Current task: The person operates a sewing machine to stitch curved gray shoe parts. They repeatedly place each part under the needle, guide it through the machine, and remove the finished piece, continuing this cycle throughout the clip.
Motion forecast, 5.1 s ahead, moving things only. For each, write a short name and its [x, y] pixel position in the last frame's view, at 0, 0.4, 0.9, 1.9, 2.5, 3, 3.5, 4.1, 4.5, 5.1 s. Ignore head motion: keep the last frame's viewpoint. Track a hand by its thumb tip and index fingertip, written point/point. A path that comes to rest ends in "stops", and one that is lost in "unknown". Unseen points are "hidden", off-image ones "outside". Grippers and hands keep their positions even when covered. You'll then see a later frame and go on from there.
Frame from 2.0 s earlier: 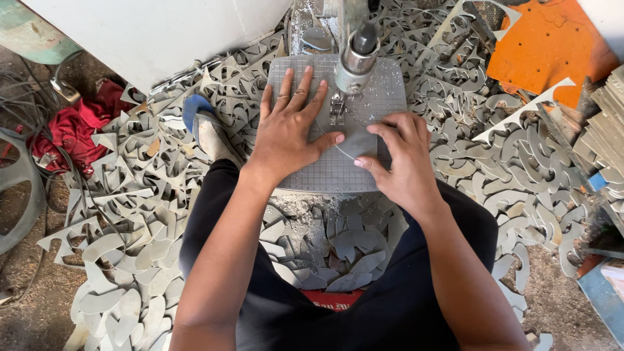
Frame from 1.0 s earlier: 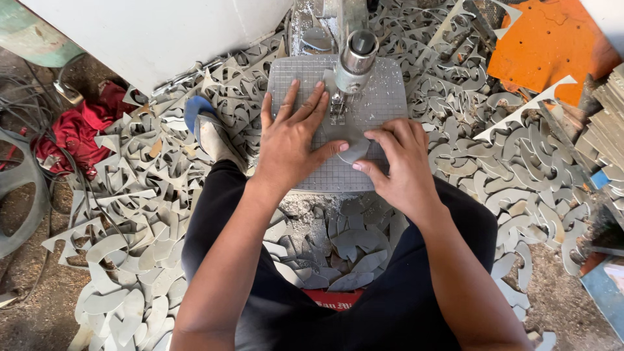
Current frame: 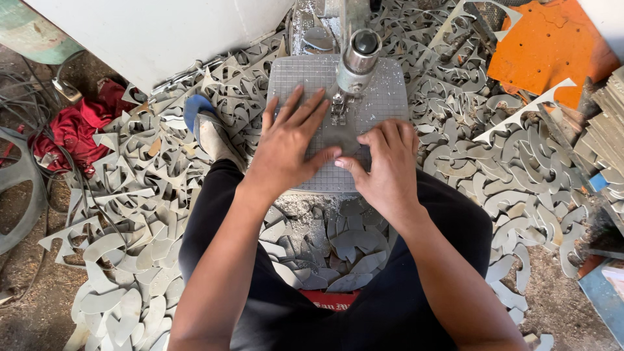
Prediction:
curved gray shoe part: [342, 140] [331, 128] [329, 132] [325, 124] [325, 123] [326, 119] [325, 116] [324, 114] [323, 111] [323, 109]
left hand: [341, 143]/[329, 94] [321, 136]/[317, 101] [327, 147]/[316, 120] [323, 139]/[319, 111] [324, 138]/[321, 111] [325, 136]/[321, 109] [326, 133]/[321, 109] [327, 128]/[324, 106] stops
right hand: [343, 158]/[367, 136] [323, 148]/[348, 102] [330, 151]/[343, 107] [344, 127]/[343, 104] [346, 130]/[346, 106] [346, 129]/[348, 106] unknown

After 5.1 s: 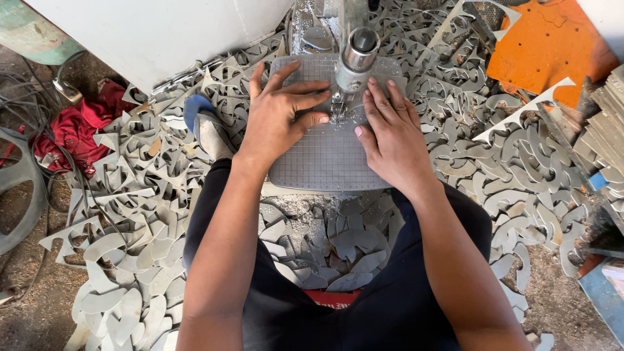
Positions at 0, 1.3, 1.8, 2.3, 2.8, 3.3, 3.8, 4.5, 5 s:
curved gray shoe part: [331, 98] [309, 112] [324, 106] [323, 117] hidden hidden hidden hidden hidden
curved gray shoe part: hidden hidden hidden hidden hidden hidden hidden [369, 122] [373, 139]
left hand: [337, 120]/[338, 93] [310, 144]/[298, 132] [321, 136]/[324, 124] [332, 140]/[338, 132] [355, 136]/[358, 131] [358, 138]/[359, 132] [354, 188]/[350, 179] [352, 125]/[348, 123] [362, 128]/[363, 123]
right hand: [360, 129]/[369, 93] [393, 111]/[416, 97] [335, 153]/[333, 142] [344, 138]/[340, 126] [425, 119]/[432, 111] [339, 104]/[349, 108] [361, 130]/[368, 141] [382, 124]/[382, 118] [379, 144]/[371, 131]

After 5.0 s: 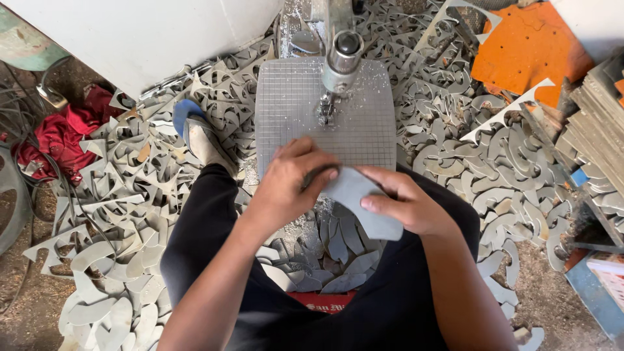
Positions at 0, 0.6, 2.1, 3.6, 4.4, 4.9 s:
curved gray shoe part: [359, 195] [357, 147] [343, 143] [340, 144] [338, 141] [336, 138]
left hand: [334, 174]/[335, 163] [324, 177]/[331, 157] [329, 158]/[315, 130] [320, 146]/[314, 116] [317, 139]/[318, 109] [338, 143]/[307, 103]
right hand: [371, 203]/[355, 174] [390, 160]/[386, 163] [363, 162]/[357, 144] [356, 167]/[358, 147] [350, 163]/[352, 147] [343, 160]/[351, 144]

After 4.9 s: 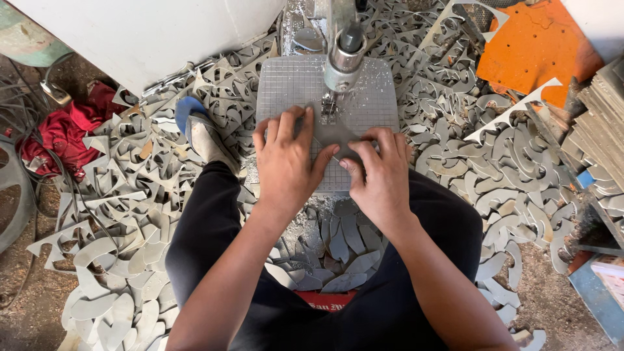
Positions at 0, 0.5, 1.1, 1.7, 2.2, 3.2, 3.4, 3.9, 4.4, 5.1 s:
curved gray shoe part: [337, 139] [343, 141] [342, 140] [338, 139] [336, 135] [333, 140] [333, 142] [334, 139] [330, 139] [326, 133]
left hand: [340, 145]/[309, 103] [342, 151]/[311, 110] [345, 148]/[311, 98] [348, 154]/[318, 88] [345, 151]/[324, 82] [341, 138]/[341, 75] [338, 134]/[328, 62] [341, 162]/[317, 115] [340, 166]/[318, 114] [330, 161]/[316, 104]
right hand: [344, 162]/[352, 146] [344, 164]/[372, 134] [350, 165]/[372, 155] [342, 163]/[364, 155] [338, 162]/[360, 155] [320, 153]/[344, 152] [328, 162]/[345, 153] [361, 150]/[361, 110] [359, 143]/[354, 107] [357, 137]/[354, 105]

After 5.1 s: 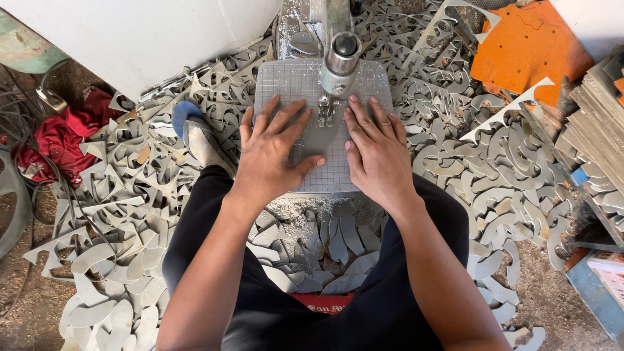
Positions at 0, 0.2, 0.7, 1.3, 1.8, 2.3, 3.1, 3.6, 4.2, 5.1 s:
curved gray shoe part: [321, 137] [316, 134] [311, 125] [309, 118] [309, 112] [313, 108] [291, 79] [315, 176] hidden hidden
left hand: [325, 165]/[311, 109] [322, 162]/[302, 106] [312, 153]/[286, 93] [308, 137]/[275, 82] [308, 122]/[269, 66] [312, 105]/[272, 48] [295, 106]/[272, 75] [308, 189]/[309, 180] [331, 263]/[338, 256] [352, 214]/[349, 198]
right hand: [351, 140]/[348, 109] [351, 141]/[347, 112] [353, 147]/[348, 119] [351, 149]/[347, 123] [349, 151]/[345, 126] [347, 155]/[343, 130] [400, 122]/[431, 83] [331, 195]/[329, 179] [460, 182]/[459, 179] [343, 246]/[356, 242]

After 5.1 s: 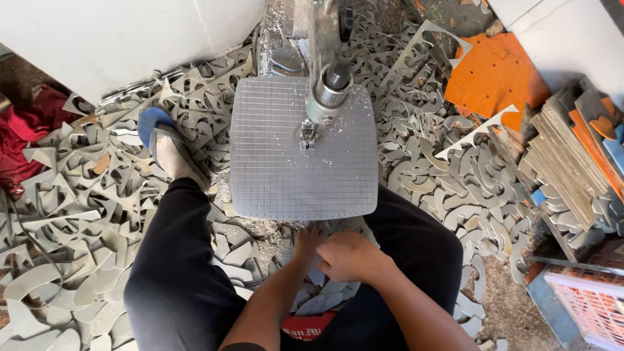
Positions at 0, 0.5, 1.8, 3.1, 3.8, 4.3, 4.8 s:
left hand: [330, 233]/[328, 215] [324, 231]/[319, 217] [292, 203]/[290, 174] [304, 192]/[294, 164] [302, 186]/[293, 161] [302, 180]/[295, 153] [298, 174]/[296, 145]
right hand: [321, 268]/[335, 263] [319, 266]/[330, 258] [343, 208]/[349, 181] [345, 198]/[350, 172] [339, 197]/[349, 172] [336, 197]/[350, 175] [329, 198]/[346, 180]

